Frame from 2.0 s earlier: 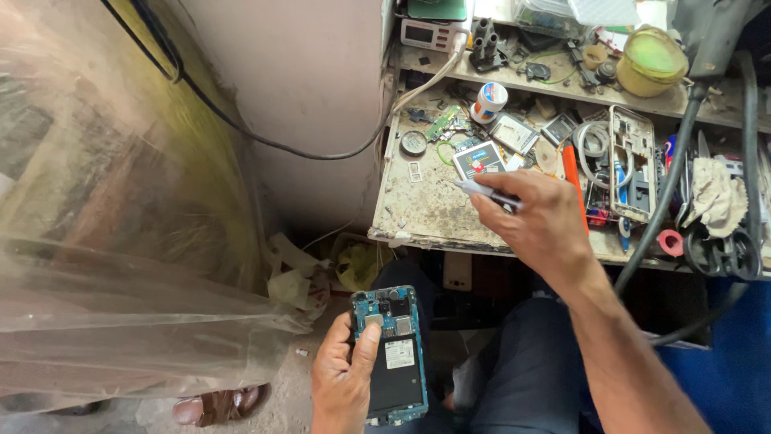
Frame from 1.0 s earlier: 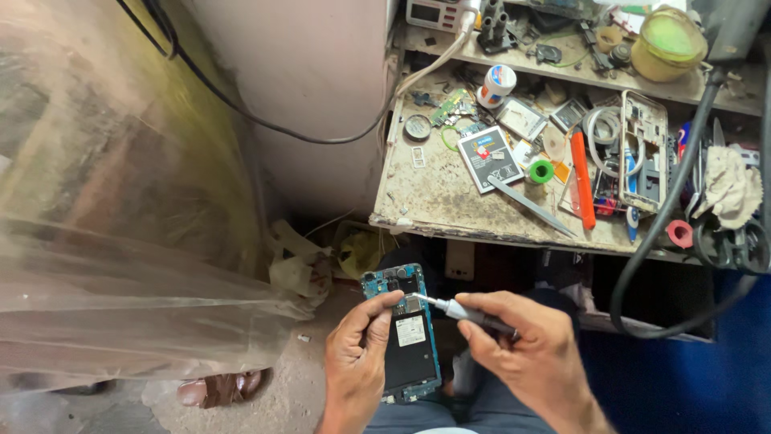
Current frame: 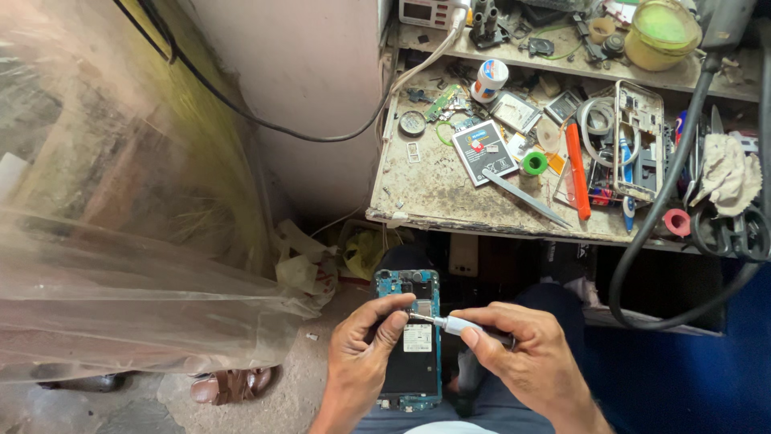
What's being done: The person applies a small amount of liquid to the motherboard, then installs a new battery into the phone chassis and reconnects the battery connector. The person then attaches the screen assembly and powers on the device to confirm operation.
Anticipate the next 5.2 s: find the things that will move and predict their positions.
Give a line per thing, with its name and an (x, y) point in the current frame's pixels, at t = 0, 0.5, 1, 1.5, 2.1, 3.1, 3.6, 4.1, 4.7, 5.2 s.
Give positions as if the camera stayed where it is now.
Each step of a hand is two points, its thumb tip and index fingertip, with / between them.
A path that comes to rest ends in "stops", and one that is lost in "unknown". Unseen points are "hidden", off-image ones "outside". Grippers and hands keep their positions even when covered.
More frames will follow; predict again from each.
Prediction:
blue phone chassis with motherboard: (410, 340) (411, 344) (409, 343) (409, 338) (408, 341) (409, 336) (410, 316) (412, 321) (416, 328) (435, 360)
silver precision screwdriver: (465, 328) (466, 328) (471, 329) (465, 332) (466, 334) (457, 328) (458, 330) (440, 315) (478, 337) (500, 373)
left hand: (404, 318)/(411, 301) (408, 321)/(413, 312) (409, 323)/(412, 309) (405, 335)/(411, 313) (406, 334)/(412, 316) (405, 340)/(412, 315) (403, 345)/(416, 322) unknown
right hand: (465, 334)/(455, 320) (462, 333)/(452, 323) (471, 338)/(471, 311) (460, 340)/(465, 312) (461, 343)/(469, 313) (452, 338)/(459, 310) (455, 333)/(464, 319) (446, 310)/(448, 301) (469, 349)/(476, 323) (484, 369)/(492, 350)

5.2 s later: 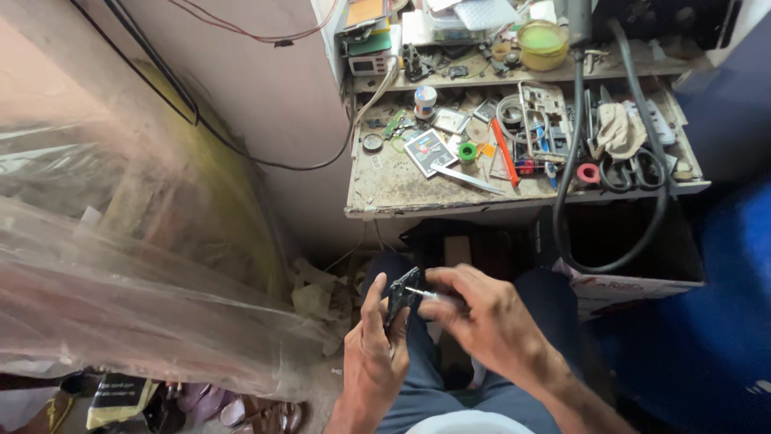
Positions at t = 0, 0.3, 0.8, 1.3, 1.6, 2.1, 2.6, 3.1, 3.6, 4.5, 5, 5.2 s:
blue phone chassis with motherboard: (399, 306) (397, 305) (386, 292) (381, 290) (379, 291) (378, 291) (365, 336) (370, 339) (372, 315) (382, 334) (383, 325) (382, 325)
silver precision screwdriver: (442, 300) (437, 302) (430, 290) (417, 284) (417, 281) (418, 270) (418, 191) stops
red and white SIM card: (425, 149) (425, 149) (425, 149) (425, 149) (425, 149) (425, 149) (425, 149) hidden hidden (373, 295) (384, 293) (381, 294)
left hand: (403, 313)/(377, 276) (402, 313)/(381, 278) (395, 304)/(368, 268) (391, 300)/(363, 265) (390, 299)/(362, 267) (381, 295)/(344, 263) (352, 322)/(344, 309) (356, 325)/(352, 314) (360, 298)/(339, 274) (374, 301)/(384, 303) (371, 305)/(378, 292) (370, 306)/(376, 293)
right hand: (430, 299)/(437, 287) (428, 304)/(435, 290) (414, 292)/(421, 262) (409, 283)/(414, 262) (404, 284)/(409, 254) (404, 275)/(414, 259) (416, 173)/(423, 167) (421, 156)/(430, 152) (406, 237)/(406, 218) (388, 304)/(379, 289) (399, 306)/(396, 293) (396, 310)/(393, 296)

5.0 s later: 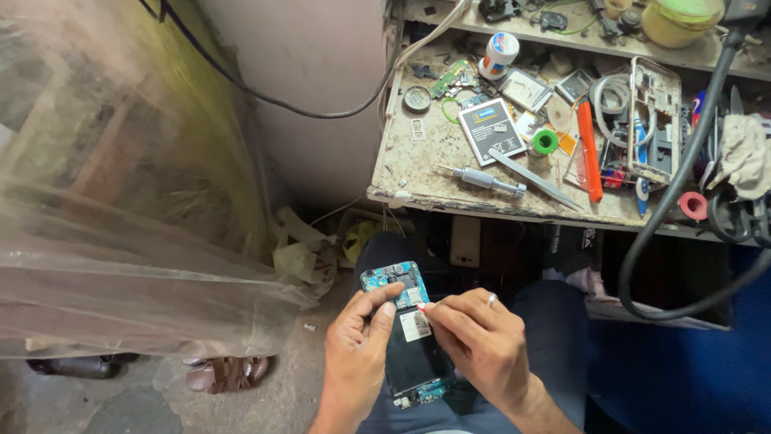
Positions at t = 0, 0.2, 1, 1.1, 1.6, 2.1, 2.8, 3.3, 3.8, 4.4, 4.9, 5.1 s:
blue phone chassis with motherboard: (405, 335) (404, 337) (404, 340) (403, 340) (404, 340) (404, 340) (405, 342) (398, 340) (392, 360) (400, 358) stops
red and white SIM card: (422, 306) (418, 309) (416, 314) (416, 314) (416, 315) (413, 314) (414, 315) (412, 315) (407, 334) stops
left hand: (392, 307)/(403, 291) (393, 311)/(402, 293) (394, 316)/(402, 297) (394, 316)/(402, 297) (395, 317)/(403, 296) (393, 317)/(401, 298) (393, 317)/(402, 300) (383, 316)/(394, 299) (377, 333)/(386, 316) (387, 332)/(398, 318) stops
right hand: (431, 319)/(435, 307) (429, 324)/(431, 310) (426, 329)/(426, 313) (426, 328)/(425, 312) (425, 329)/(424, 313) (427, 331)/(420, 313) (424, 329)/(422, 310) (418, 351)/(419, 332) (416, 368)/(417, 356) (421, 343)/(421, 331) (418, 338)/(416, 331) (417, 339)/(414, 330)

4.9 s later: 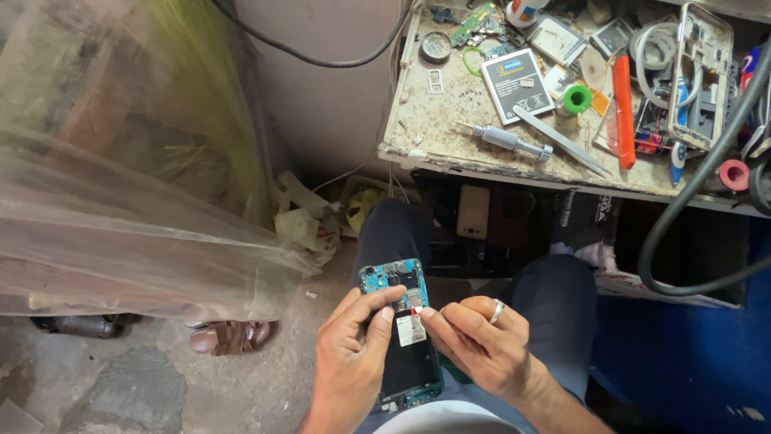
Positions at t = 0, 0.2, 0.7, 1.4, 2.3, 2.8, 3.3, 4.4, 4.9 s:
blue phone chassis with motherboard: (402, 335) (402, 335) (401, 335) (412, 333) (357, 272) hidden hidden (383, 334) (402, 337)
phone screen assembly with orange back: hidden hidden hidden hidden outside outside outside (478, 313) (444, 312)
left hand: (391, 310)/(400, 295) (391, 310)/(401, 294) (393, 314)/(404, 295) (399, 316)/(414, 300) (340, 271)/(344, 259) unknown
right hand: (424, 317)/(423, 309) (423, 317)/(421, 308) (421, 321)/(420, 302) (437, 313)/(439, 282) (578, 209)/(577, 195) outside outside (476, 327)/(479, 291) (441, 334)/(449, 299)

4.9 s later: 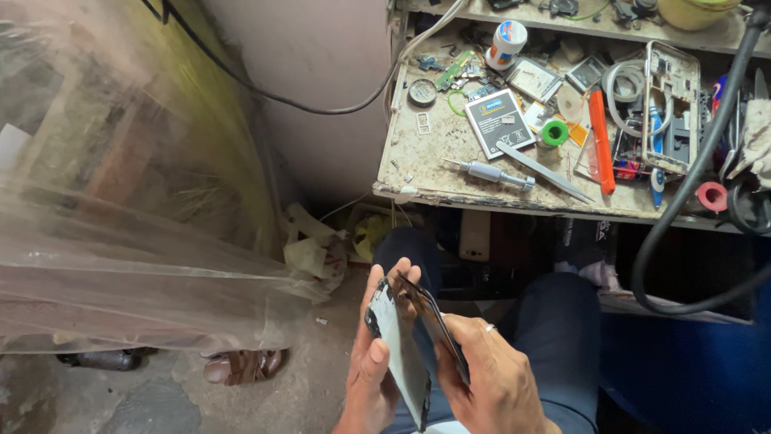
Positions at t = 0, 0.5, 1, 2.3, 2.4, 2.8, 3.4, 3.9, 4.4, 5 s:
blue phone chassis with motherboard: (400, 352) (400, 349) (401, 350) (416, 360) (416, 362) (417, 358) (430, 358) (432, 357) (431, 353) (414, 349)
phone screen assembly with orange back: (436, 328) (421, 334) (427, 340) (478, 341) (479, 338) (477, 332) (457, 325) (455, 323) (451, 328) (423, 347)
left hand: (377, 339)/(377, 266) (389, 346)/(370, 267) (395, 342)/(373, 266) (409, 328)/(403, 285) (408, 328)/(401, 285) (406, 331)/(399, 282) (422, 355)/(399, 287) (430, 359)/(397, 286) (434, 355)/(397, 285) (424, 337)/(402, 283)
right hand: (438, 349)/(444, 315) (434, 348)/(434, 318) (433, 359)/(435, 325) (466, 314)/(459, 305) (469, 310)/(463, 303) (454, 314)/(455, 303) (432, 315)/(433, 305) (430, 316)/(432, 306) (430, 319)/(435, 309) (427, 359)/(415, 319)

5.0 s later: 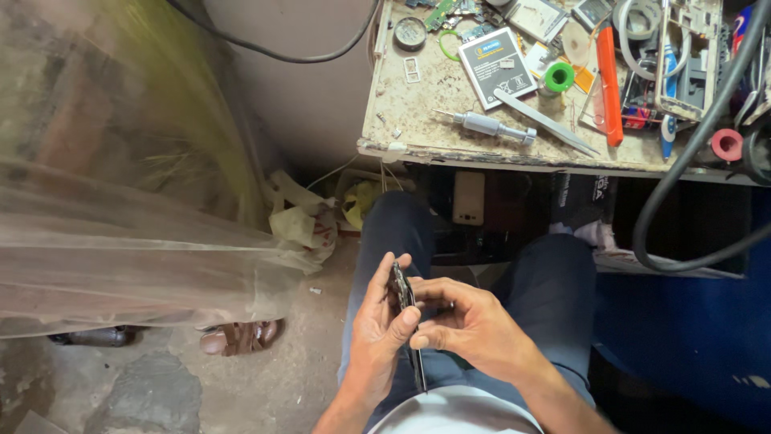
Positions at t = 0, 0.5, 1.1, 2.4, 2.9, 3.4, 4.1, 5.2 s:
blue phone chassis with motherboard: (405, 323) (394, 318) (374, 316) (401, 294) (404, 296) (431, 313) (431, 308) (412, 299)
red and white SIM card: hidden hidden hidden (409, 269) (414, 270) hidden hidden (427, 290)
phone screen assembly with orange back: (412, 321) (401, 315) (386, 312) (399, 298) (402, 299) (429, 314) (430, 309) hidden
left hand: (414, 311)/(391, 256) (390, 298)/(384, 248) (364, 293)/(363, 244) (375, 259)/(379, 221) (404, 274)/(366, 223) (389, 286)/(413, 265) (397, 286)/(404, 260) (388, 289)/(405, 262)
right hand: (418, 333)/(405, 293) (396, 343)/(404, 296) (383, 379)/(396, 299) (419, 372)/(420, 304) (416, 353)/(433, 283) (449, 295)/(432, 296) (446, 293)/(443, 276) (432, 287)/(435, 262)

